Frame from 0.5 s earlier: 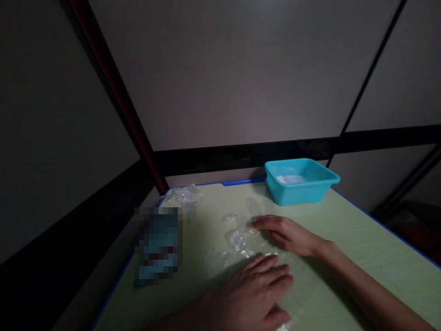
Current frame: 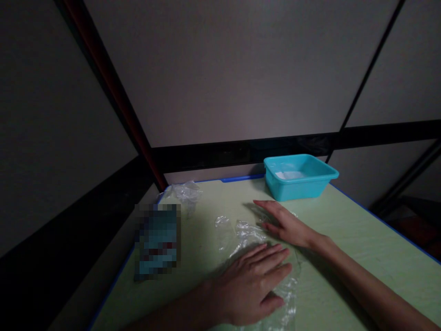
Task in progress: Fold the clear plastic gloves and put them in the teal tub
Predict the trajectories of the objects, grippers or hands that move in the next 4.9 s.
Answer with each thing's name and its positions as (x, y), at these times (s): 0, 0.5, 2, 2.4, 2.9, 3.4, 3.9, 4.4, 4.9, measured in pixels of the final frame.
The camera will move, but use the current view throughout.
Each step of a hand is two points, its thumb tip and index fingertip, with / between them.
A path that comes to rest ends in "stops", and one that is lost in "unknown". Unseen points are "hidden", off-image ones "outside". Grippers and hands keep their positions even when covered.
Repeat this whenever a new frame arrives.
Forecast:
clear plastic glove: (255, 253) (259, 254) (261, 255) (266, 256) (269, 251) (259, 254) (257, 249) (255, 248) (254, 247)
left hand: (285, 305)/(301, 273) outside/(311, 293) outside/(308, 298) outside/(306, 295) (263, 272)/(272, 255) (254, 247)/(255, 219) (244, 246)/(243, 216) unknown
right hand: (266, 224)/(254, 204) (262, 223)/(253, 208) (267, 220)/(255, 219) (270, 218)/(258, 211) (285, 209)/(278, 207) (253, 226)/(246, 209) (261, 221)/(254, 205) (268, 216)/(260, 200) (279, 234)/(272, 211)

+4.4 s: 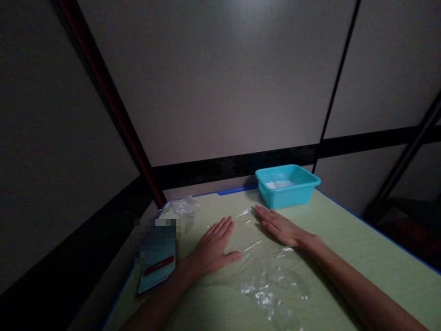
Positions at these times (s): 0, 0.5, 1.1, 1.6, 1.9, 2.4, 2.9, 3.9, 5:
clear plastic glove: (252, 257) (251, 257) (254, 256) (251, 255) (252, 252) (250, 249) (249, 247) (253, 248) (250, 250)
right hand: (262, 225)/(255, 210) (273, 241)/(266, 220) (273, 239)/(268, 220) (273, 239)/(267, 219) (281, 226)/(276, 212) (266, 279)/(261, 234) (279, 283)/(271, 237) (282, 277)/(274, 233) (247, 220)/(241, 208)

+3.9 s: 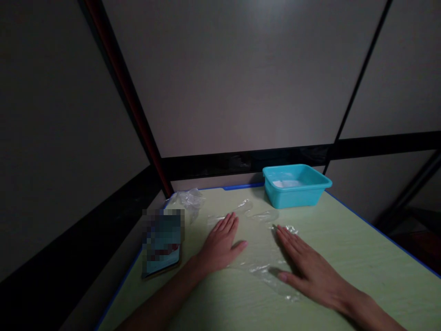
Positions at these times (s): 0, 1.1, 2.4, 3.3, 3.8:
left hand: (245, 244)/(238, 220) (234, 236)/(223, 219) (241, 224)/(233, 210) (233, 229)/(222, 212) (252, 214)/(245, 201)
right hand: (282, 275)/(278, 231) (250, 216)/(245, 204) stops

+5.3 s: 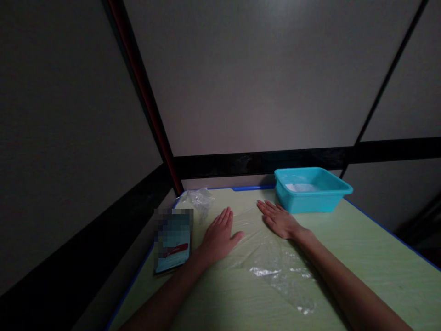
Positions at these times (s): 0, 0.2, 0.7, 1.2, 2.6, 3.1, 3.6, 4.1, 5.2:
right hand: (263, 216)/(257, 205) (262, 216)/(257, 205) (264, 216)/(260, 202) (274, 235)/(270, 216) (283, 233)/(277, 216) (283, 233)/(277, 216) unknown

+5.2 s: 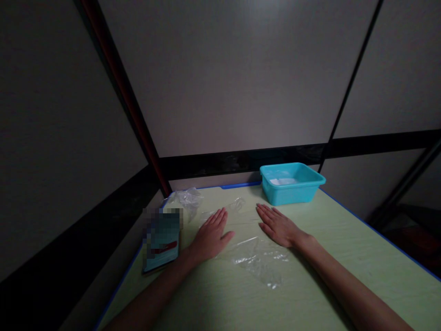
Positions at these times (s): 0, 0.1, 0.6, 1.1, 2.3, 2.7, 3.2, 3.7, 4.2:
clear plastic glove: (245, 237) (243, 238) (242, 237) (245, 231) (245, 231) (245, 230) (242, 231) (242, 231) (242, 227)
left hand: (232, 233)/(228, 214) (230, 234)/(226, 214) (228, 236)/(222, 213) (233, 234)/(222, 211) (264, 240)/(256, 213) (246, 242)/(243, 218) (221, 233)/(220, 213) (245, 248)/(249, 238) (244, 259)/(249, 241)

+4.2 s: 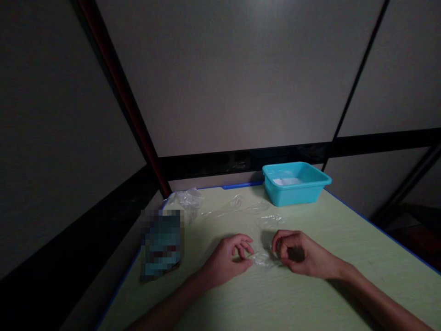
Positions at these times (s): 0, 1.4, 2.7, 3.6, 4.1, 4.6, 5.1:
clear plastic glove: (246, 230) (244, 229) (244, 230) (244, 230) (244, 229) (248, 245) (249, 251)
left hand: (249, 263)/(254, 244) (243, 255)/(251, 243) (249, 258)/(258, 258) (246, 256)/(253, 259) (238, 247)/(244, 246) (275, 310)/(287, 280) (233, 212)/(232, 205)
right hand: (288, 263)/(289, 267) (284, 231)/(278, 217) (282, 264)/(267, 259) (282, 256)/(270, 254) (284, 251)/(276, 255) (287, 240)/(284, 246) (286, 237)/(284, 244)

